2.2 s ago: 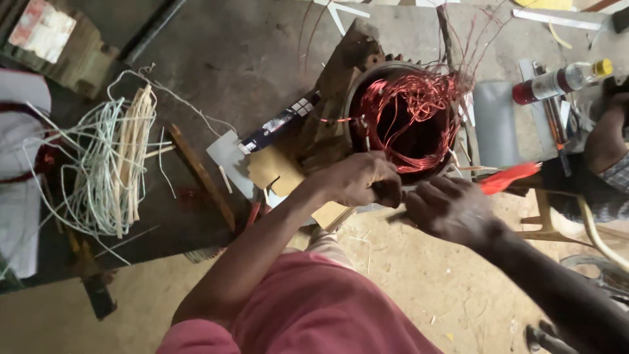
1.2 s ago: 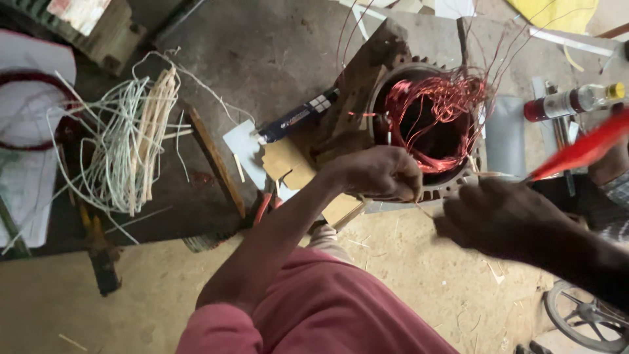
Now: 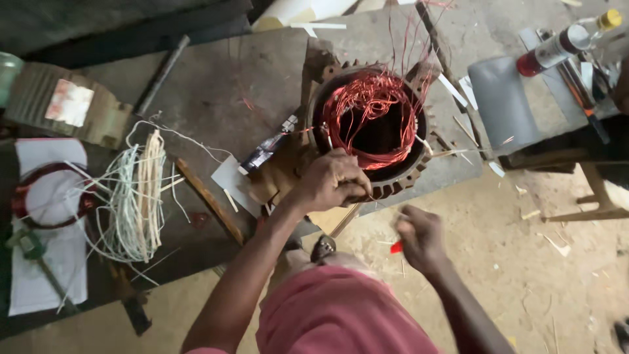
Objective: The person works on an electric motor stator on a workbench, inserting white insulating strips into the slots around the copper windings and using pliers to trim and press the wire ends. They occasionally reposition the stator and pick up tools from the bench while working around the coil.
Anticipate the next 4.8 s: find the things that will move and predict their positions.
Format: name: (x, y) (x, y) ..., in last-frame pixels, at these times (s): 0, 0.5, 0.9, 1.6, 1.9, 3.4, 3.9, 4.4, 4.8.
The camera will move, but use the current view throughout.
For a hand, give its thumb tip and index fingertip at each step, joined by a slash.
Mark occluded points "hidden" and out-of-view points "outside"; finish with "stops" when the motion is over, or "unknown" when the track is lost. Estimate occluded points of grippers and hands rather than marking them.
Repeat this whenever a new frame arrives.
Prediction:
red-handled scissors: (399, 245) (406, 241) (400, 233) (441, 144) (501, 203) (455, 206) (477, 194) (407, 249) (393, 249)
left hand: (366, 196)/(366, 189) (349, 192)/(354, 187) (350, 194)/(356, 191) (365, 195)/(380, 196) (381, 196)/(386, 192) (366, 197)/(373, 191) (372, 196)/(378, 191) (375, 192)/(381, 187) (376, 191)/(380, 184)
right hand: (394, 214)/(401, 222) (384, 209)/(394, 207) (373, 241)/(396, 222) (390, 190)/(393, 185) (430, 251)/(441, 246) (377, 226)/(397, 216) (402, 250)/(422, 232) (389, 232)/(414, 211) (378, 234)/(414, 209)

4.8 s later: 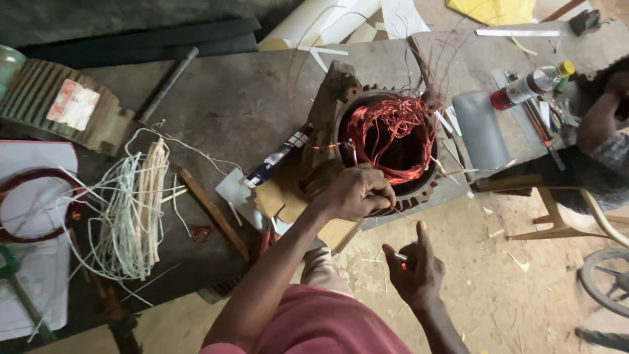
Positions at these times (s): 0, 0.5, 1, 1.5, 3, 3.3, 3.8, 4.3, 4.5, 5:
red-handled scissors: (403, 263) (392, 279) (409, 262) (430, 250) (423, 258) (397, 258) (479, 181) (503, 173) (473, 196) (393, 271)
right hand: (386, 248)/(425, 223) (369, 264)/(416, 233) (398, 237)/(427, 202) (421, 226)/(432, 231) (442, 201)/(420, 209) (399, 213)/(399, 222) (408, 231)/(433, 214) (418, 237)/(437, 210) (404, 224)/(422, 205) (421, 212)/(413, 224)

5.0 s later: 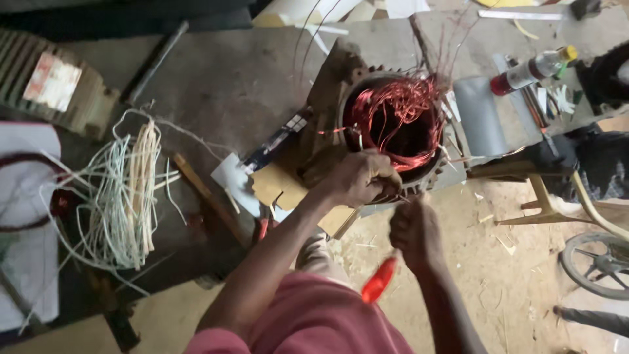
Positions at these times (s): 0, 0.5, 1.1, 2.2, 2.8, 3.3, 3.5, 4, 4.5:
red-handled scissors: (393, 258) (447, 218) (379, 240) (399, 247) (413, 250) (409, 234) (457, 207) (498, 167) (442, 223)
left hand: (394, 189)/(400, 185) (388, 188)/(394, 185) (380, 189)/(388, 184) (387, 189)/(389, 185) (386, 194)/(390, 187) (382, 195)/(386, 188) (384, 195)/(390, 189) (384, 192)/(389, 188) (357, 191)/(362, 186)
right hand: (422, 199)/(414, 211) (416, 215)/(435, 206) (397, 201)/(394, 205) (399, 200)/(401, 202) (416, 200)/(410, 196) (406, 212)/(414, 215) (400, 218)/(428, 216) (414, 225)/(441, 199) (377, 226)/(397, 201)

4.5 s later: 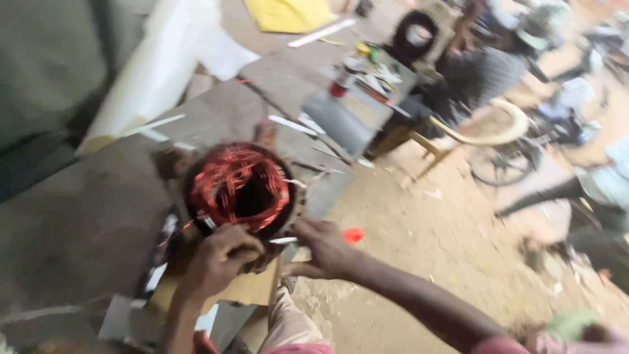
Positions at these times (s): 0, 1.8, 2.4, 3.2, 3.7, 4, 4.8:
red-handled scissors: (339, 237) (292, 267) (312, 223) (314, 251) (338, 223) (328, 279) (320, 247)
right hand: (289, 277)/(295, 242) (237, 243)/(239, 234) (263, 288)/(243, 251) (310, 210)/(309, 218) (296, 229)/(311, 223) (292, 242)/(296, 222) (289, 258)/(305, 242)

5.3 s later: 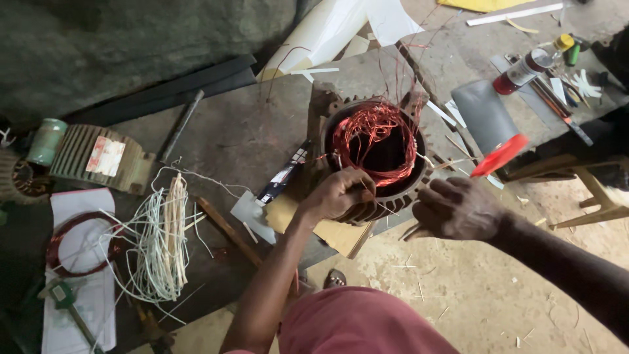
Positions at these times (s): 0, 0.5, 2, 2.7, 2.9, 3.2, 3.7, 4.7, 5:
red-handled scissors: (474, 175) (453, 148) (460, 165) (441, 213) (409, 248) (445, 181) (438, 239) (470, 264) (412, 260)
left hand: (371, 198)/(372, 192) (374, 197)/(374, 195) (374, 196)/(375, 190) (380, 187)/(378, 186) (379, 189)/(378, 186) (383, 188)/(384, 184) (386, 193)/(385, 188) (384, 191)/(382, 187) (386, 187)/(380, 184)
right hand: (405, 225)/(416, 202) (397, 226)/(403, 194) (394, 212)/(407, 193) (393, 195)/(406, 196) (393, 199)/(393, 203) (400, 204)/(394, 191) (427, 187)/(418, 190) (444, 212)/(444, 206) (410, 203)/(405, 185)

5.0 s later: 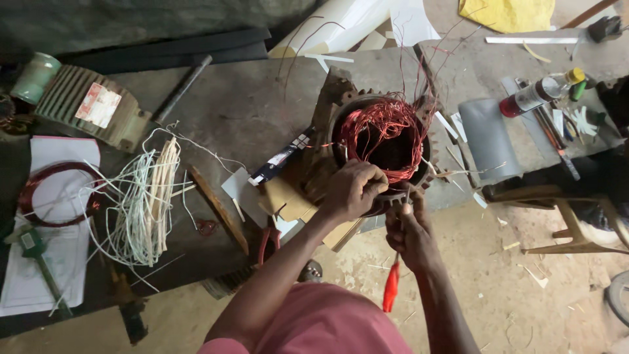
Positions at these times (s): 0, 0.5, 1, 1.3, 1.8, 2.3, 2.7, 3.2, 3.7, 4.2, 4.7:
red-handled scissors: (396, 262) (388, 272) (424, 274) (377, 251) (468, 214) (498, 195) (441, 214) (433, 212) (417, 236) (403, 231) (407, 243)
left hand: (385, 186)/(379, 182) (381, 186)/(377, 183) (364, 187)/(364, 185) (360, 191)/(362, 187) (365, 190)/(364, 186) (367, 189)/(367, 187) (365, 187)/(364, 185) (367, 193)/(361, 190) (368, 192)/(363, 191) (369, 196)/(366, 191) (372, 195)/(371, 191)
right hand: (404, 206)/(402, 188) (406, 214)/(404, 190) (426, 215)/(427, 205) (375, 200)/(378, 190) (385, 217)/(406, 212) (400, 216)/(420, 212) (387, 201)/(394, 192) (376, 205)/(373, 187) (367, 219)/(368, 205) (385, 187)/(383, 183) (431, 212)/(421, 209)

